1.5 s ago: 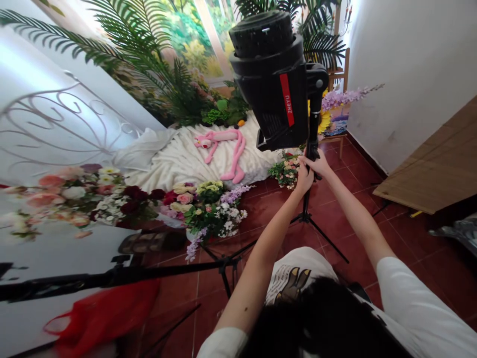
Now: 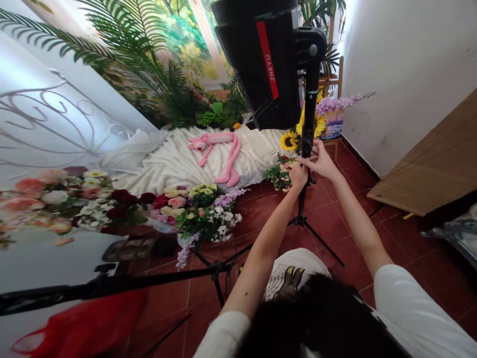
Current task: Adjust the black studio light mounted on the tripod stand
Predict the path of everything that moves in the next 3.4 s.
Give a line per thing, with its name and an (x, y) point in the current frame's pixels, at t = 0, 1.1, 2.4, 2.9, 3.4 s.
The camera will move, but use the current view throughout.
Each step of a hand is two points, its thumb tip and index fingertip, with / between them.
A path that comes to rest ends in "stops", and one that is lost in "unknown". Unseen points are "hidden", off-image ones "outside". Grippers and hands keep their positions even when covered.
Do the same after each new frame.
black studio light on tripod stand: (262, 60) (262, 61) (264, 65) (265, 70) (272, 74)
left hand: (307, 158)/(308, 168) (307, 157)/(310, 172) (298, 156)/(310, 168) (300, 162)/(310, 169) (273, 233)/(276, 236)
right hand: (298, 161)/(305, 148) (313, 177)/(317, 188) (311, 176)/(311, 190) (314, 174)/(314, 193) (317, 177)/(305, 192)

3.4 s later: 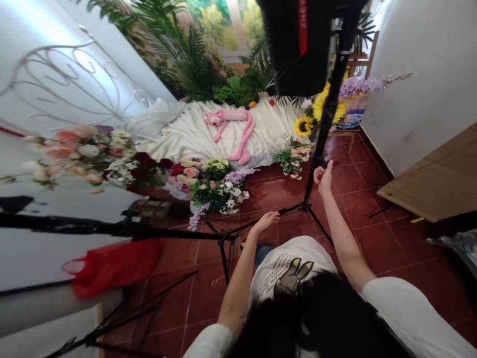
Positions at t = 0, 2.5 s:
left hand: (277, 211)/(279, 214) (109, 221)/(109, 219)
right hand: (330, 160)/(314, 175) (137, 217)/(129, 215)

